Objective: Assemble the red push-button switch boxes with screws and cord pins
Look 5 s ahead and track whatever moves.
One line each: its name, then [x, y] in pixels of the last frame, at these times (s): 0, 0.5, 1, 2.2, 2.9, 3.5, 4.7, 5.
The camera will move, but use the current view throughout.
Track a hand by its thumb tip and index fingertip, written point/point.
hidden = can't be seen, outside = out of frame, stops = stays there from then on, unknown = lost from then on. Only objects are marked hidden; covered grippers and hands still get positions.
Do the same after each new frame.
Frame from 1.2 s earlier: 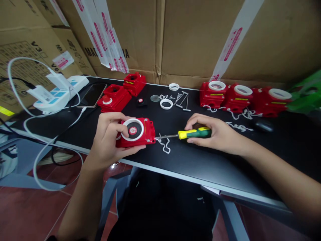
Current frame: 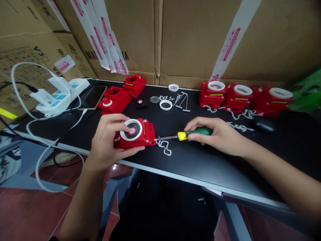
right hand: [187, 138]/[185, 133] [186, 141]/[187, 136] [186, 143]/[189, 137] [188, 141]/[188, 128] [188, 138]/[189, 130] [188, 140]/[190, 134] [190, 140]/[189, 131] [188, 142]/[190, 143]

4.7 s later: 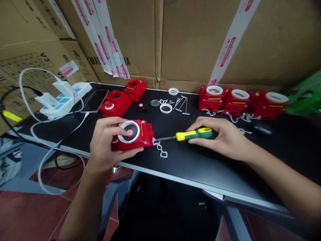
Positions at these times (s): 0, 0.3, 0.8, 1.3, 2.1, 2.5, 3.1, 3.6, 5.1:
red switch box with white ring: [132, 135] [132, 137] [132, 135] [132, 137] [114, 131] stops
green and yellow screwdriver: [183, 136] [183, 139] [182, 135] [182, 137] [186, 129] stops
white cord: [161, 149] [161, 149] [161, 149] [161, 149] [157, 142] [154, 142] [140, 145] [137, 144] [143, 146]
left hand: [141, 145]/[127, 133] [141, 147]/[127, 135] [142, 145]/[127, 133] [141, 146]/[126, 135] [149, 146]/[156, 142] [152, 151]/[157, 152] [138, 149]/[137, 151] [133, 149]/[135, 153] [147, 147]/[150, 152]
right hand: [189, 143]/[188, 134] [188, 145]/[189, 145] [187, 143]/[188, 133] [186, 142]/[187, 137] [194, 134]/[194, 129] [194, 135]/[195, 130] [191, 129]/[190, 124] [170, 147]/[167, 145] [152, 148]/[157, 152]

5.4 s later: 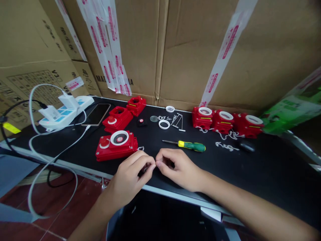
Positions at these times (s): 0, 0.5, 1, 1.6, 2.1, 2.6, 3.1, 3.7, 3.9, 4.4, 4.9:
metal T-shaped cord pin: [182, 123] [182, 123] [182, 123] [188, 120] [200, 124] [177, 151] [167, 164] [162, 167] stops
left hand: [151, 164]/[154, 168] [151, 165]/[154, 168] [151, 163]/[155, 166] [150, 163]/[156, 163] [149, 162]/[153, 164] [150, 165]/[152, 169] [148, 162]/[150, 163] [145, 159]/[148, 162] [146, 159]/[148, 161] [146, 158]/[148, 161] [149, 156]/[150, 159]
right hand: [156, 164]/[160, 169] [160, 164]/[163, 170] [179, 126]/[182, 123] [182, 125]/[185, 128] [198, 126]/[196, 130] [173, 150]/[179, 160] [166, 166]/[171, 176] [164, 172]/[161, 177] [163, 172]/[160, 177] [161, 172]/[160, 178] [159, 175]/[156, 175]

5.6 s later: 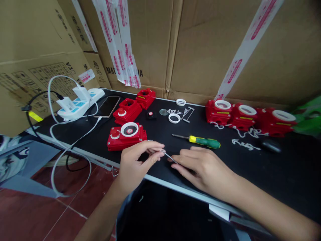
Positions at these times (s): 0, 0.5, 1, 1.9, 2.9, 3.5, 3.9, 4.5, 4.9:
metal T-shaped cord pin: [174, 161] [174, 161] [180, 149] hidden [174, 160] [169, 154] [166, 156] [170, 158] [170, 158]
white cord: [160, 151] [159, 153] [162, 145] [155, 145] [159, 145] [154, 145] [153, 148] [160, 151] [160, 149]
left hand: [161, 153]/[163, 147] [158, 153]/[163, 156] [152, 146]/[156, 148] [153, 145]/[157, 146] [158, 150]/[167, 148] [150, 143]/[155, 140] [154, 145]/[157, 141] [160, 149]/[163, 148] [161, 148]/[163, 145]
right hand: [174, 166]/[170, 165] [175, 163]/[171, 161] [180, 152]/[181, 156] [154, 155]/[157, 151] [163, 138]/[164, 141] [158, 156]/[156, 150] [165, 157]/[163, 159] [162, 148]/[157, 146] [167, 142]/[164, 141]

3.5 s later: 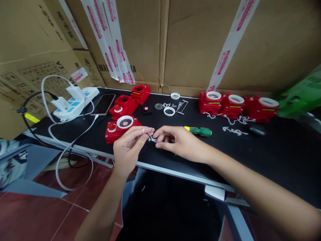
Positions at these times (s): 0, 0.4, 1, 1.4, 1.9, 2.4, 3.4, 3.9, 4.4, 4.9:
metal T-shaped cord pin: [164, 143] [162, 145] [166, 147] [166, 147] [166, 147] [166, 147] [166, 147] [166, 147] [169, 146] [161, 153]
white cord: [150, 136] [149, 139] [156, 140] [156, 139] [156, 139] [156, 141] [163, 137] [163, 137] [160, 139] [154, 133]
left hand: [146, 134]/[150, 130] [151, 136]/[153, 132] [156, 139]/[159, 138] [157, 138]/[159, 136] [156, 139]/[161, 138] [156, 140]/[155, 133] [157, 142]/[161, 144] [160, 144]/[160, 148] [158, 142]/[160, 146] [151, 134]/[154, 132]
right hand: [155, 146]/[153, 141] [161, 147]/[160, 149] [157, 137]/[153, 137] [162, 132]/[159, 131] [161, 135]/[158, 136] [162, 135]/[162, 136] [169, 129]/[166, 132] [169, 130]/[167, 131] [166, 135]/[165, 136] [161, 136]/[161, 140]

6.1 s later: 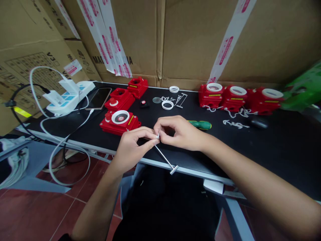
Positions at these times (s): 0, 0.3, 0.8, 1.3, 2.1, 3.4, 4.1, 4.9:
metal T-shaped cord pin: [164, 157] [143, 163] [146, 161] [143, 159] [142, 158] [139, 164] stops
white cord: [157, 137] [159, 138] [157, 134] [152, 131] [151, 129] [153, 128] [151, 130] [149, 130]
left hand: [157, 140]/[158, 141] [159, 143]/[159, 143] [156, 137]/[156, 136] [153, 132]/[153, 133] [151, 131]/[152, 132] [152, 132]/[153, 131] [152, 133]/[149, 129] [150, 131]/[149, 131]
right hand: [159, 136]/[159, 138] [160, 139]/[161, 140] [161, 133]/[160, 136] [155, 131]/[156, 133] [152, 132]/[154, 134] [153, 133]/[156, 134] [149, 133]/[153, 135] [145, 137]/[150, 134]

